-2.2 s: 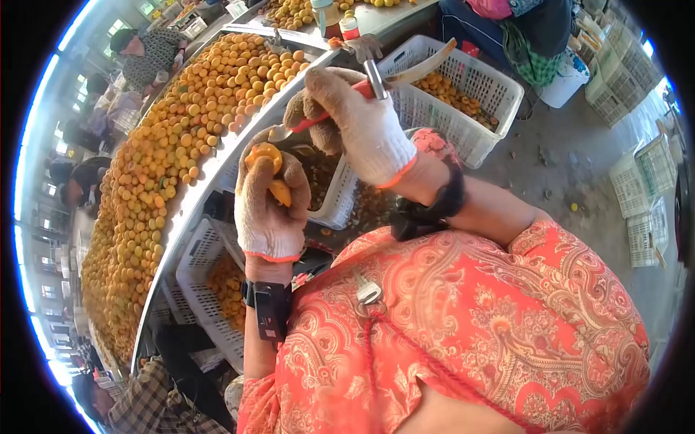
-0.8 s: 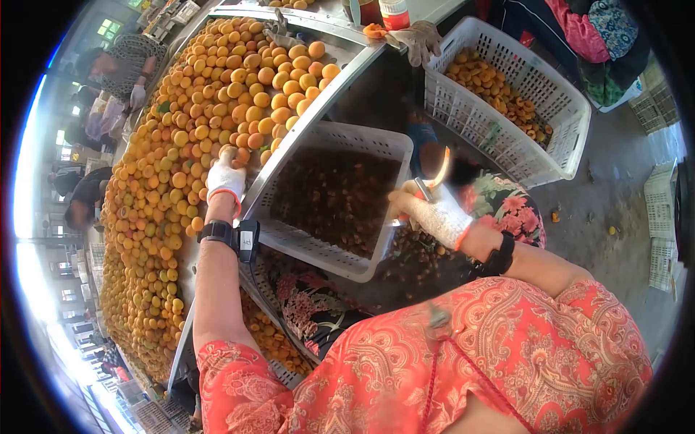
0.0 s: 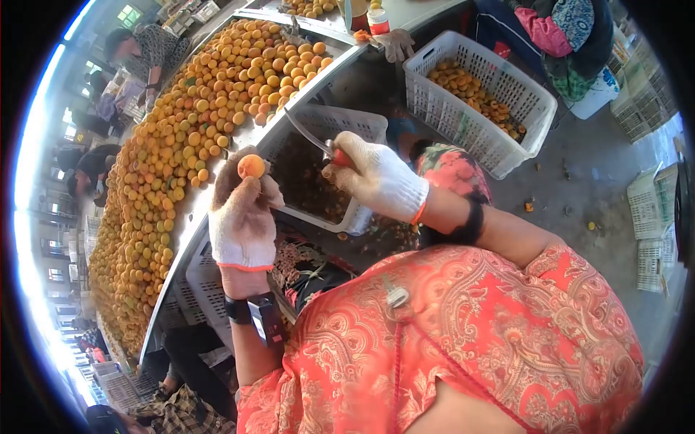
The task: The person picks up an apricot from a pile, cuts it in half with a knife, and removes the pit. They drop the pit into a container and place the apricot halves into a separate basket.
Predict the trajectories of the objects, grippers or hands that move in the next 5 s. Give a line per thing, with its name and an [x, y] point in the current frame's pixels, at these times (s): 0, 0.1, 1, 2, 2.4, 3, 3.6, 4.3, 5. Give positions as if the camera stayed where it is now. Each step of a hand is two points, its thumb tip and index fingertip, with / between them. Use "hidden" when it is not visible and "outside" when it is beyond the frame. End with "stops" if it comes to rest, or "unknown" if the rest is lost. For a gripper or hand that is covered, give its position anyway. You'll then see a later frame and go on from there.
red-handled curved knife: [328, 150] [317, 167] [314, 218] [303, 201] [313, 212] [347, 231] [343, 223] [281, 260] hidden
orange apricot: [251, 167] [254, 180] [256, 216] [276, 192] [276, 193] [290, 199] hidden hidden [298, 253]
left hand: [254, 181]/[251, 151] [259, 192]/[254, 159] [252, 221]/[254, 193] [255, 194]/[286, 183] [263, 208]/[277, 177] [265, 203]/[311, 183] [316, 262]/[325, 184] [295, 237]/[327, 216] [278, 227]/[304, 215]
right hand: [327, 177]/[341, 163] [323, 187]/[331, 174] [309, 246]/[332, 227] [308, 228]/[320, 204] [319, 238]/[333, 216] [347, 273]/[352, 234] [340, 280]/[370, 228] [310, 263]/[318, 242] [291, 207]/[287, 202]

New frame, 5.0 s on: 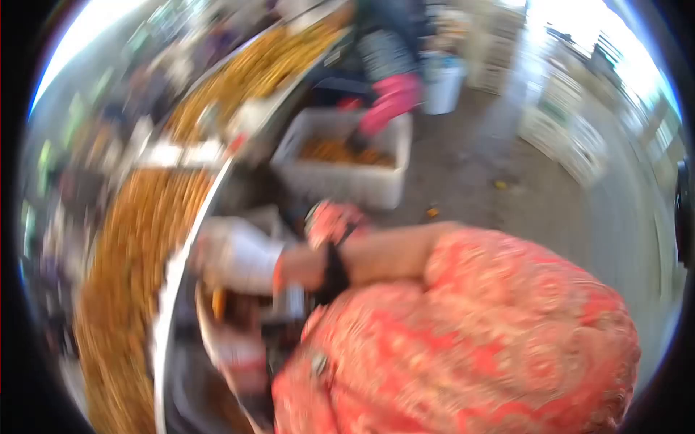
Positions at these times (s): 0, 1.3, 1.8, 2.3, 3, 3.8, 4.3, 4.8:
red-handled curved knife: hidden hidden [208, 280] [198, 275] [223, 260] [226, 249] [205, 279] [212, 282]
orange apricot: [218, 301] hidden [235, 319] [228, 314] hidden hidden hidden hidden
left hand: [200, 286]/[215, 276] [240, 256]/[250, 244] [203, 290]/[220, 298] [196, 293]/[217, 301] [149, 360]/[143, 355] [149, 288]/[150, 281] [185, 288]/[181, 271] [178, 281]/[174, 270]
right hand: [200, 266]/[198, 265] [272, 271]/[260, 252] [226, 302]/[218, 290] [203, 289]/[210, 284] [226, 270]/[232, 267] [227, 259]/[236, 258] [214, 293]/[220, 281] [217, 297]/[228, 286]

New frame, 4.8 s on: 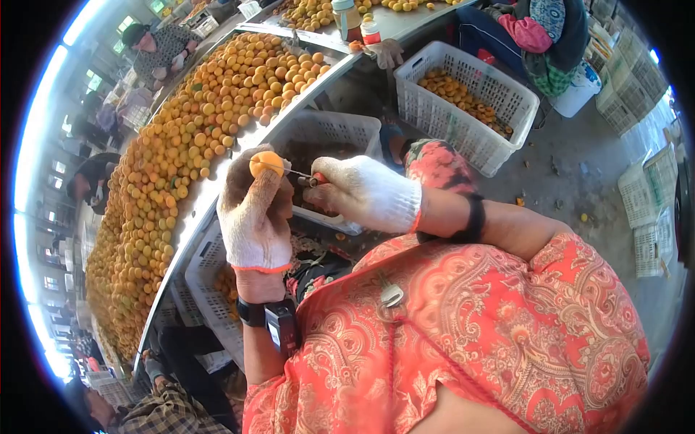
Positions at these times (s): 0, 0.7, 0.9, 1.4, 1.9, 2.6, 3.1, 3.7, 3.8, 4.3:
red-handled curved knife: [307, 178] [416, 105] hidden hidden hidden [368, 155] [327, 95] [303, 140] [306, 149] [309, 141]
yellow-orange apricot: [266, 165] [393, 83] [399, 81] [517, 108] [412, 98] [335, 129] hidden hidden hidden [313, 164]
left hand: [266, 165]/[262, 149] [374, 81]/[403, 89] [375, 71]/[407, 77] [534, 114]/[516, 111] [419, 115]/[423, 99] [304, 125]/[335, 121] [322, 146]/[335, 116] [306, 157]/[350, 141] [307, 160]/[352, 148] [294, 164]/[313, 155]
right hand: [307, 199]/[324, 189] [430, 129]/[411, 132] [424, 151]/[425, 129] [464, 119]/[430, 132] [428, 155]/[426, 151] [369, 175]/[380, 158] [321, 122]/[355, 118] [303, 171]/[329, 150] [309, 172]/[332, 152] [309, 173]/[323, 160]

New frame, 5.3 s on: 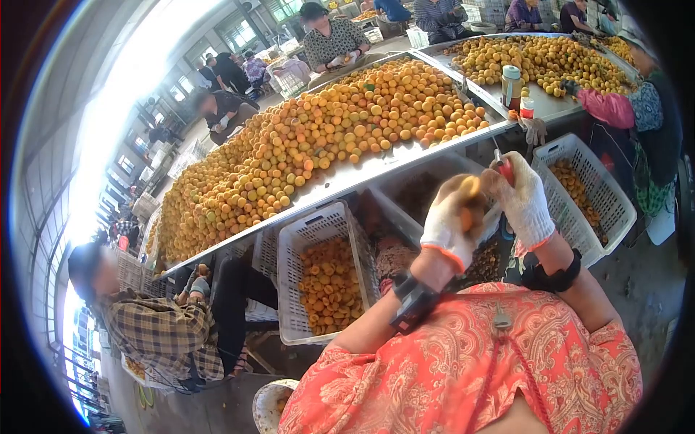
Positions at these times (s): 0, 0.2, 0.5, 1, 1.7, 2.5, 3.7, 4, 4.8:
red-handled curved knife: [498, 159] [496, 162] [505, 158] [506, 167] [494, 186] [491, 191] [489, 197] [497, 183] [492, 187]
yellow-orange apricot: [470, 195] [478, 185] [485, 186] hidden hidden [304, 249] hidden hidden hidden
red-blushed apricot: hidden hidden hidden hidden hidden hidden [432, 135] [434, 128] [481, 164]
left hand: [469, 187]/[473, 181] [483, 184]/[481, 178] [494, 187]/[496, 190] [491, 184]/[498, 192] [480, 187]/[496, 204] [302, 242]/[305, 250] [435, 141]/[433, 145] [436, 130]/[436, 123] [482, 171]/[478, 148]
right hand: [485, 175]/[496, 176] [486, 179]/[493, 181] [495, 173]/[495, 180] [498, 183]/[498, 185] [491, 200]/[498, 195] [489, 206]/[493, 201] [487, 205]/[489, 207] [495, 189]/[497, 194] [492, 201]/[496, 208]

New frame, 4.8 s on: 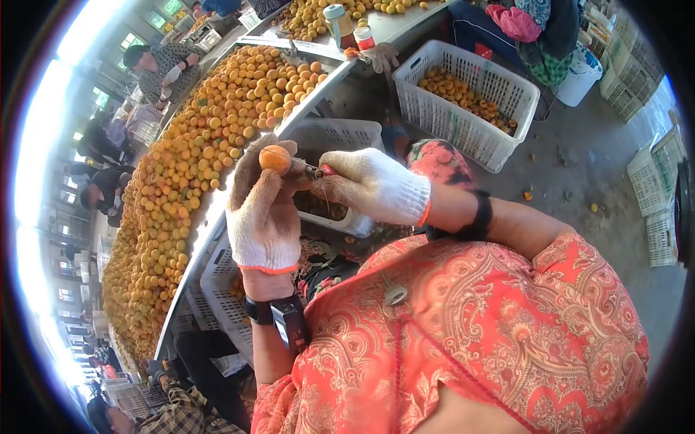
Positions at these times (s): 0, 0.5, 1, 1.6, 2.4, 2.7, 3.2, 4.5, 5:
red-handled curved knife: [312, 170] [323, 174] stops
red-blushed apricot: [275, 159] [288, 162] [279, 163] [284, 166] [292, 163] [291, 163] [296, 159] [279, 160] [283, 162]
left hand: [271, 174]/[269, 138] [294, 168]/[285, 133] [279, 166]/[275, 136] [273, 170]/[279, 159] [285, 162]/[293, 160] [294, 165]/[287, 156] [293, 159]/[288, 148] [286, 167]/[253, 138] [288, 167]/[252, 138]
right hand: [315, 190]/[332, 187] [324, 192]/[337, 187] [319, 197]/[330, 189] [323, 201]/[336, 190] stops

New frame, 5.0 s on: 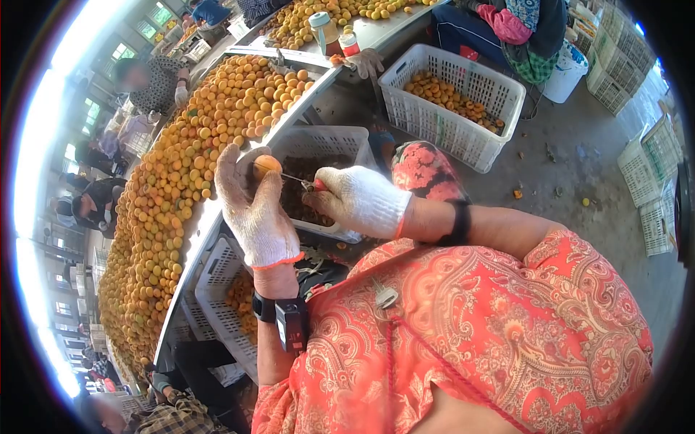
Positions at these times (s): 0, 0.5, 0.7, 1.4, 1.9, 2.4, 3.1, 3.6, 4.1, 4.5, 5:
red-handled curved knife: [306, 183] [307, 182] [309, 180] [317, 173] [313, 180] [312, 180] [306, 179] [309, 156] [313, 114] [288, 119] [245, 140]
red-blushed apricot: [267, 167] [263, 165] [270, 160] [292, 160] [287, 167] [285, 165] [275, 163] [261, 169] [317, 170] hidden hidden
left hand: [273, 172]/[237, 146] [273, 176]/[233, 141] [270, 174]/[254, 149] [288, 172]/[274, 144] [284, 175]/[262, 148] [282, 174]/[253, 145] [273, 173]/[246, 147] [254, 175]/[247, 158] [311, 163]/[313, 156] [290, 163]/[314, 164] [243, 168]/[274, 160]
right hand: [309, 200]/[322, 196] [309, 201]/[323, 196] [311, 200]/[323, 197] [313, 188]/[327, 185] [312, 198]/[323, 195] [314, 194]/[324, 191] [308, 195]/[320, 195] [306, 180]/[323, 174] [306, 129]/[310, 143] [282, 136]/[293, 148] [245, 154]/[261, 150]

